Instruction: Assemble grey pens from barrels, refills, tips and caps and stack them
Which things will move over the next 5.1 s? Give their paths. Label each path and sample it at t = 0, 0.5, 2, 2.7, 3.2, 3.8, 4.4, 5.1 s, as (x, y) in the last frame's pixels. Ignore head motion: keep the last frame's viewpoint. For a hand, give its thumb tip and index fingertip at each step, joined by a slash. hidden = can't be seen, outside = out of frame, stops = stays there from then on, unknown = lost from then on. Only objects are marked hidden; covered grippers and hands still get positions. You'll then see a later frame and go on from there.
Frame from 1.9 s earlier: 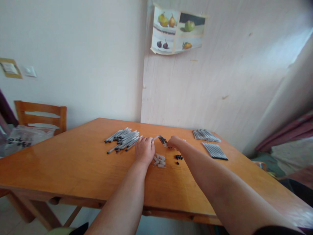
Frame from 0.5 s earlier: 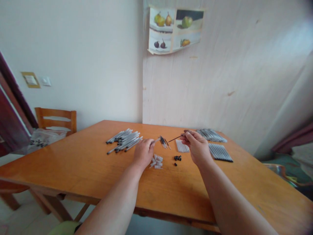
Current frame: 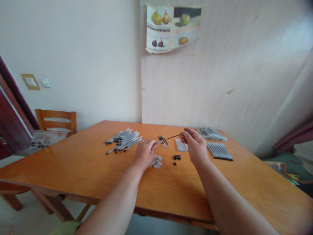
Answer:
grey translucent pen barrel: (156, 144) (156, 146) (161, 146) (160, 145) (163, 145) (162, 151) stops
small black pen tip: (175, 164) (175, 164) (175, 164) (173, 154) (172, 146) stops
left hand: (156, 146)/(158, 145) (158, 147)/(160, 146) (162, 149)/(163, 149) (161, 148)/(162, 149) (162, 149)/(163, 150) (165, 152)/(165, 153) stops
right hand: (185, 132)/(184, 130) (181, 134)/(182, 132) (175, 147)/(172, 146) (177, 165)/(175, 165) (173, 149)/(173, 150) (175, 144)/(175, 143) stops

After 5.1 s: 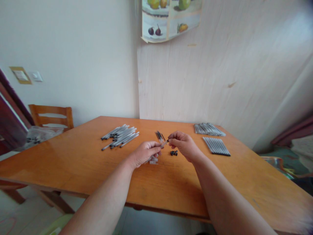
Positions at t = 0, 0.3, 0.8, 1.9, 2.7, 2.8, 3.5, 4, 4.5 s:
right hand: (170, 141)/(170, 140) (169, 141)/(169, 140) (168, 142)/(167, 143) (168, 141)/(171, 146) (165, 141)/(163, 140) (165, 141)/(163, 141) (166, 140)/(164, 138) (164, 141)/(164, 142) (168, 137)/(168, 140)

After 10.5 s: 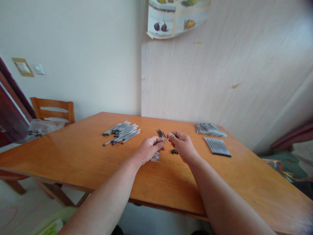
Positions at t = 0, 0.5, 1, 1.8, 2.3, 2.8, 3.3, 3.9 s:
small black pen tip: (168, 137) hidden hidden (175, 134) hidden hidden hidden hidden
right hand: (169, 134)/(169, 139) (170, 135)/(173, 144) (169, 137)/(173, 144) (176, 136)/(175, 136) (179, 146)/(178, 147) (176, 148)/(176, 148) (182, 148)/(181, 149) (180, 153)/(180, 153)

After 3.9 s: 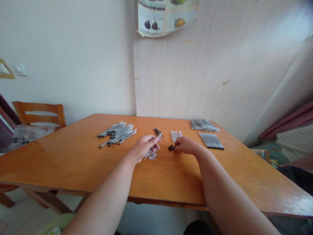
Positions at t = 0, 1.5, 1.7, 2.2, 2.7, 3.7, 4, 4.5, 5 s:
grey translucent pen barrel: (158, 138) (159, 142) (160, 143) (160, 143) (161, 145) (161, 145) (161, 143) stops
small black pen tip: (174, 148) (166, 138) (166, 139) (166, 140) (167, 142) (166, 139) (166, 138) (166, 140) (164, 138)
left hand: (159, 139)/(159, 143) (162, 143)/(162, 146) (162, 144)/(162, 148) (163, 144)/(161, 149) (164, 146)/(161, 150) (164, 146)/(161, 150) (163, 144)/(162, 148) (163, 145)/(161, 149) (162, 142)/(161, 147)
right hand: (177, 150)/(177, 149) (169, 139)/(169, 138) (168, 140)/(169, 139) (168, 141)/(169, 141) (165, 138)/(172, 145) (164, 137)/(171, 145) (168, 132)/(168, 142) (164, 136)/(170, 144) (164, 136)/(166, 141)

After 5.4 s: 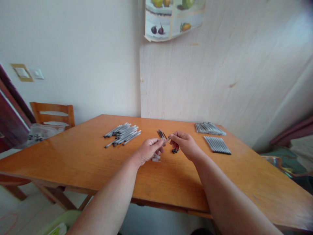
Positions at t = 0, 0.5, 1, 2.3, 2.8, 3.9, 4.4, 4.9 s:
grey translucent pen barrel: (163, 142) (163, 143) (165, 141) (163, 136) (155, 133) (152, 132) (147, 130) (146, 132)
small black pen tip: (169, 138) (171, 136) (173, 134) (168, 128) (155, 121) (151, 120) (144, 118) (137, 123)
clear pen cap: hidden hidden hidden hidden (156, 159) hidden (165, 142) (163, 141)
left hand: (164, 142)/(165, 147) (166, 146)/(163, 147) (165, 145)/(163, 148) (163, 144)/(161, 145) (158, 137)/(157, 138) (155, 136)/(154, 137) (151, 133)/(150, 133) (152, 133)/(149, 135)
right hand: (170, 135)/(172, 141) (172, 133)/(174, 139) (174, 132)/(174, 138) (174, 134)/(175, 138) (160, 158)/(158, 159) (164, 166)/(161, 168) (163, 144)/(164, 147) (164, 141)/(164, 142)

